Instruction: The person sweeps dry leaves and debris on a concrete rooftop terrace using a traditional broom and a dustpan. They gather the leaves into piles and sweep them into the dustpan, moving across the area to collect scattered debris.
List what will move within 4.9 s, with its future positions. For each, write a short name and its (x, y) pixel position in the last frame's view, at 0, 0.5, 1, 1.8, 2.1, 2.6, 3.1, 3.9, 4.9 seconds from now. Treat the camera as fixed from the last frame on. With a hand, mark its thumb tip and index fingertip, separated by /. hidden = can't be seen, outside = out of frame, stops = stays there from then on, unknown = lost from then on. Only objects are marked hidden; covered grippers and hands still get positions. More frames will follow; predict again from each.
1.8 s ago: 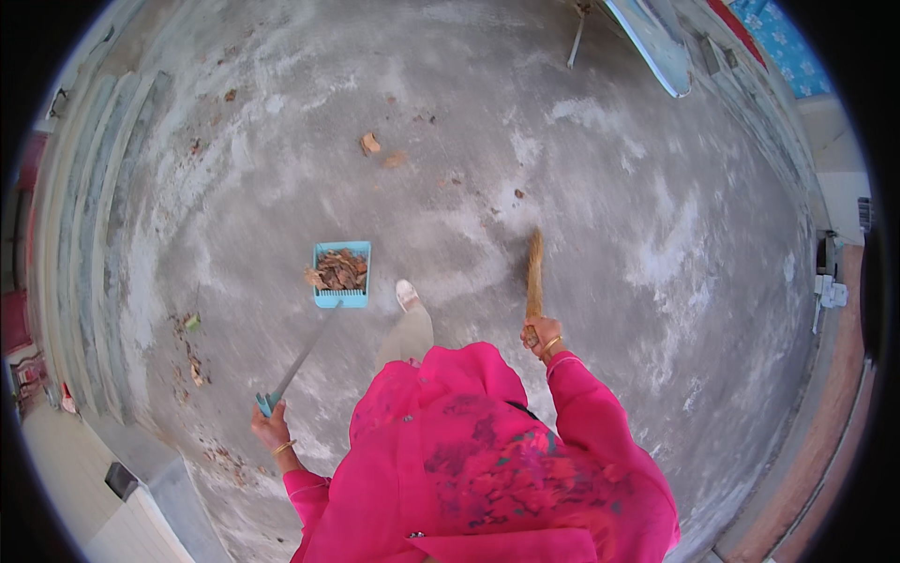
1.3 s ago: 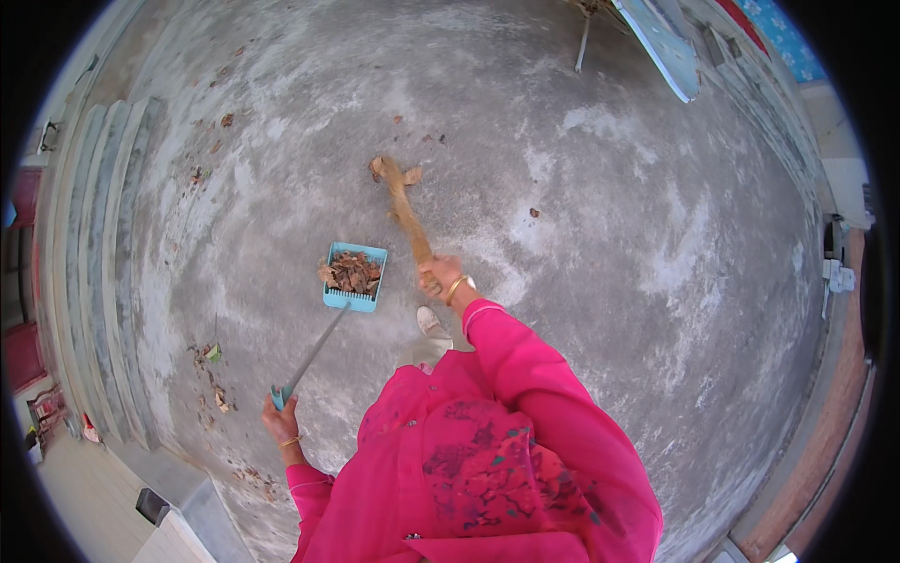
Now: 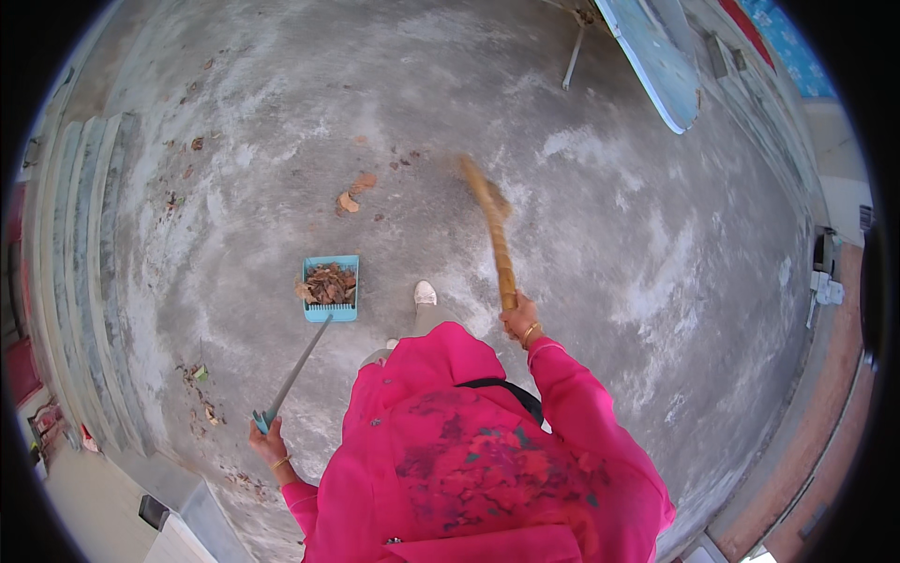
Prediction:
straw hand broom: (496, 229) (482, 223) (403, 168) (370, 135) (353, 77) (329, 129) (295, 144) (297, 195) (340, 214)
blue long-handled dustpan: (332, 301) (325, 306) (311, 300) (299, 283) (300, 267) (298, 255) (291, 262) (298, 276) (293, 292)
loose dry leaves: (354, 194) (354, 194) (354, 194) (354, 194) (354, 194) (354, 194) (354, 194) (354, 194) (329, 227)
left hand: (276, 419)/(268, 417) (278, 419)/(268, 415) (277, 415)/(266, 412) (278, 395)/(265, 389) (288, 393)/(274, 390) (299, 382)/(285, 380) (304, 383)/(290, 380) (310, 396)/(296, 394) (316, 387)/(299, 384)
right hand: (501, 315)/(513, 290) (462, 283)/(464, 282) (417, 233)/(422, 228) (406, 194)/(407, 186) (370, 115)/(374, 113) (397, 147)/(388, 139) (350, 156)/(345, 152) (371, 163)/(357, 165) (421, 235)/(414, 215)

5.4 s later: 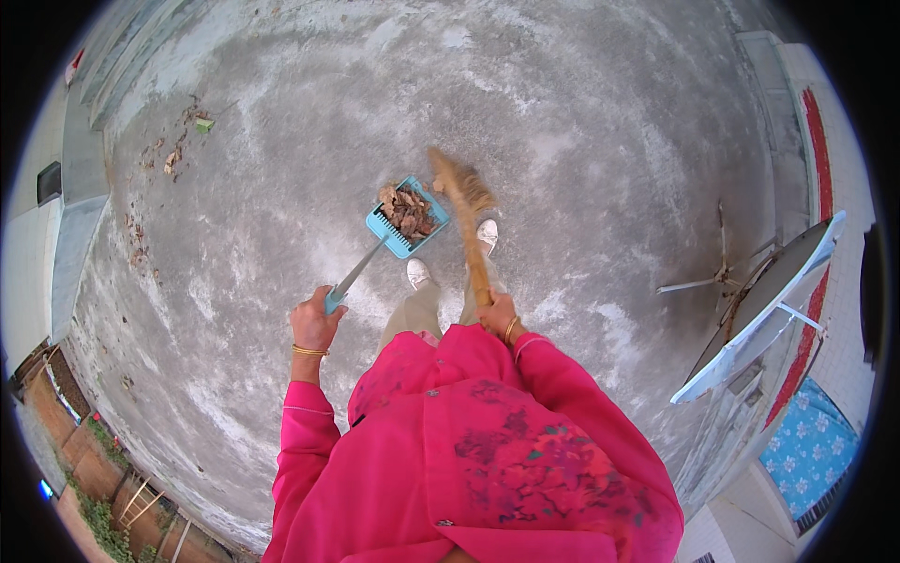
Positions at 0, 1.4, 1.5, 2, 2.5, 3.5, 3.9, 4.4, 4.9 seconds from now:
straw hand broom: (467, 221) (378, 257) (359, 272) (471, 87) (482, 122) (516, 130) outside (573, 17) outside
blue long-handled dustpan: (399, 225) (297, 137) (294, 143) (304, 137) (331, 77) outside outside outside outside
loose dry leaves: (444, 183) (432, 78) (432, 78) (455, 58) (488, 31) outside outside outside outside
left hand: (343, 309)/(330, 290) (232, 283)/(220, 277) (229, 289)/(218, 284) (232, 288)/(219, 283) (218, 214)/(206, 210) (226, 21)/(221, 15) outside outside outside
right hand: (478, 310)/(486, 288) (439, 320)/(433, 313) (413, 312)/(410, 313) (489, 168)/(491, 158) (516, 148)/(517, 151) (492, 143)/(494, 148) outside (543, 27)/(544, 31) outside

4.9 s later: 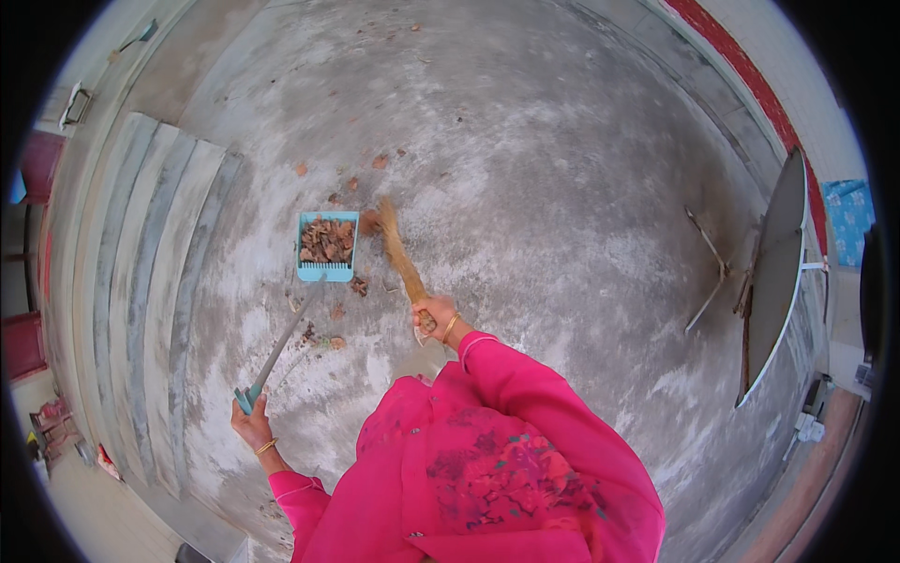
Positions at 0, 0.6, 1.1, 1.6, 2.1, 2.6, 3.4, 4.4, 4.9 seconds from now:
straw hand broom: (399, 256) (503, 170) (451, 80) (465, 73) (452, 10) outside outside outside outside
blue long-handled dustpan: (326, 259) (334, 155) (348, 99) (354, 50) (361, 10) outside outside outside outside
loose dry leaves: (370, 221) (354, 208) (342, 198) (342, 198) (342, 198) (342, 198) hidden hidden hidden
left hand: (260, 397)/(250, 393) (257, 284)/(247, 284) (267, 197)/(258, 193) (277, 111)/(270, 109) (302, 44)/(295, 43) (328, 16)/(321, 15) outside outside outside
right hand: (415, 307)/(415, 306) (478, 216)/(483, 214) (485, 142)/(483, 135) (450, 105)/(452, 108) (479, 36)/(479, 39) (508, 1)/(510, 3) outside outside outside

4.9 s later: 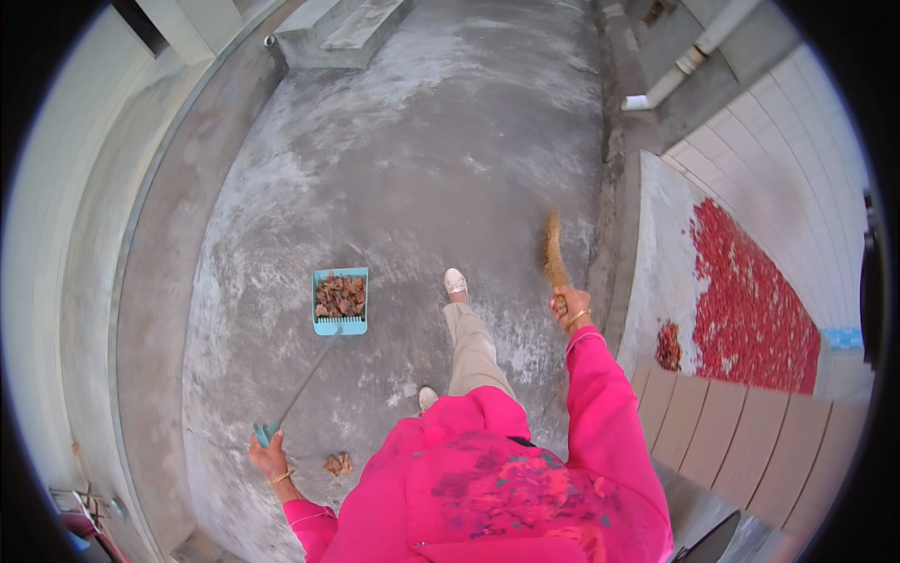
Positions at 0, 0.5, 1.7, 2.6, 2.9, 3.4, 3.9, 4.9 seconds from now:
straw hand broom: (554, 258) (453, 182) (304, 148) (259, 203) (229, 236) (217, 223) (201, 340) (250, 304)
blue long-handled dustpan: (340, 314) (326, 259) (242, 214) (255, 264) (264, 275) (271, 308) (270, 324) (318, 225)
left hand: (277, 434)/(269, 429) (274, 398)/(259, 395) (214, 310)/(207, 322) (270, 268)/(269, 284) (281, 260)/(281, 271) (301, 256)/(303, 263) (278, 172)/(287, 171) (307, 85)/(315, 81)
right hand: (557, 288)/(559, 291) (447, 237)/(455, 232) (350, 142)/(349, 146) (297, 191)/(292, 193) (252, 207)/(251, 214) (231, 228)/(231, 226) (205, 311)/(207, 314) (232, 288)/(234, 286)

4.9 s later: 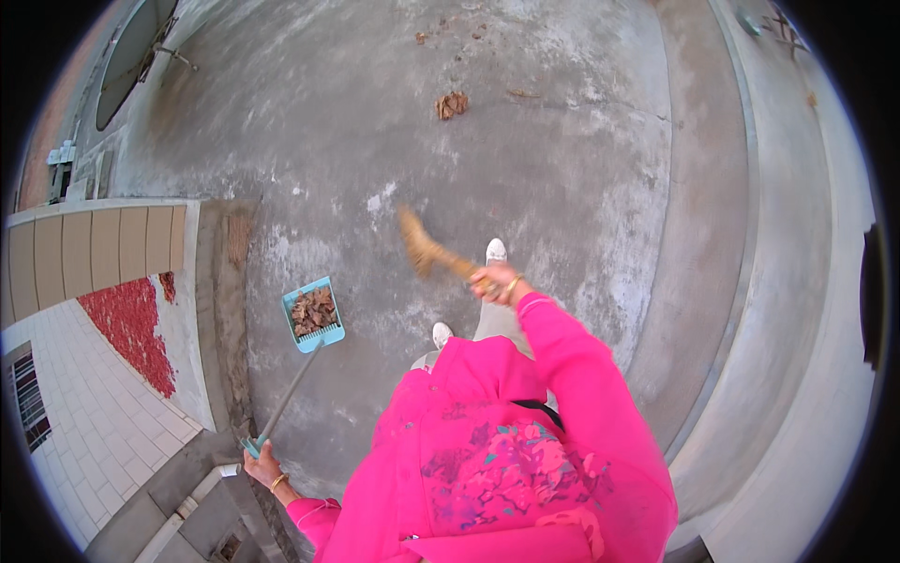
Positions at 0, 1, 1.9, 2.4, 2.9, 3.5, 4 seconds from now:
straw hand broom: (435, 253) (490, 54) (560, 117) (589, 82) (644, 205) (568, 1) (679, 68)
blue long-handled dustpan: (316, 325) (372, 91) (439, 37) (444, 29) (456, 28) (464, 9) (493, 1)
clump of dry leaves: (451, 104) (482, 69) (491, 56) stops
left hand: (265, 443)/(257, 441) (254, 162)/(247, 160) (302, 28)/(299, 25) (315, 14)/(312, 10) (332, 3)/(329, 1) outside outside
right hand: (471, 277)/(473, 280) (500, 105)/(504, 105) (515, 115)/(514, 120) (550, 130)/(571, 136) (605, 190)/(603, 195) (553, 35)/(567, 40) (641, 60)/(645, 64)

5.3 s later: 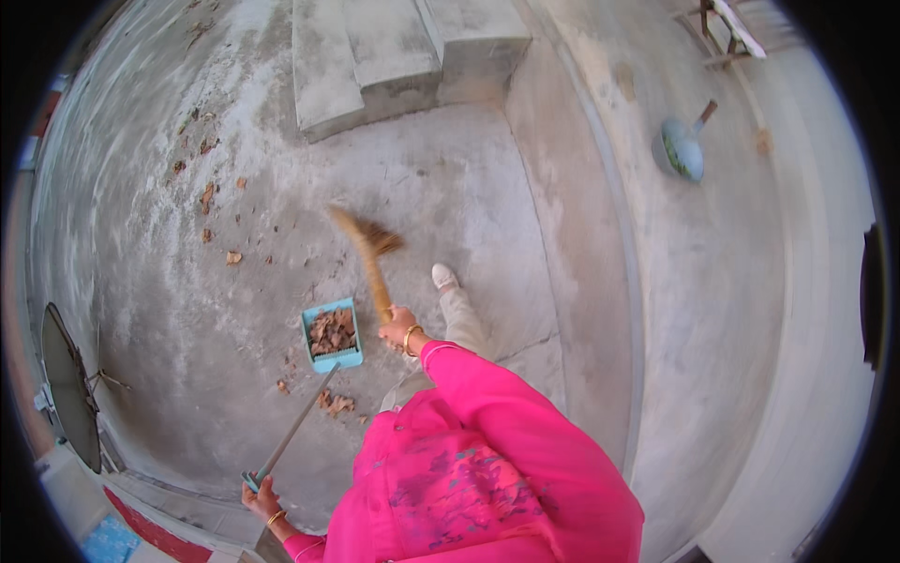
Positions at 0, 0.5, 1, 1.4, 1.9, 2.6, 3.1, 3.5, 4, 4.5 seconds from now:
straw hand broom: (370, 258) (484, 148) (348, 167) (308, 208) (390, 206) (338, 308) (314, 348) (258, 278) (334, 129) (232, 278)
blue long-handled dustpan: (333, 348) (322, 340) (332, 354) (335, 365) (332, 383) (342, 437) (342, 428) (329, 405) (323, 369) (344, 382)
left hand: (265, 478)/(255, 474) (298, 493)/(288, 492) (340, 512)/(328, 514) (353, 516)/(343, 518) (367, 526)/(360, 527) (382, 532)/(372, 533) (383, 534)/(374, 535) (373, 521)/(367, 524) (385, 488)/(398, 504) (448, 484)/(448, 494)
right hand: (387, 328)/(389, 314) (479, 208)/(483, 202) (354, 234)/(356, 226) (379, 237)/(369, 213) (403, 259)/(407, 262) (400, 355)/(397, 340) (337, 386)/(343, 385) (314, 288)/(313, 280) (348, 174)/(353, 177) (287, 258)/(286, 254)

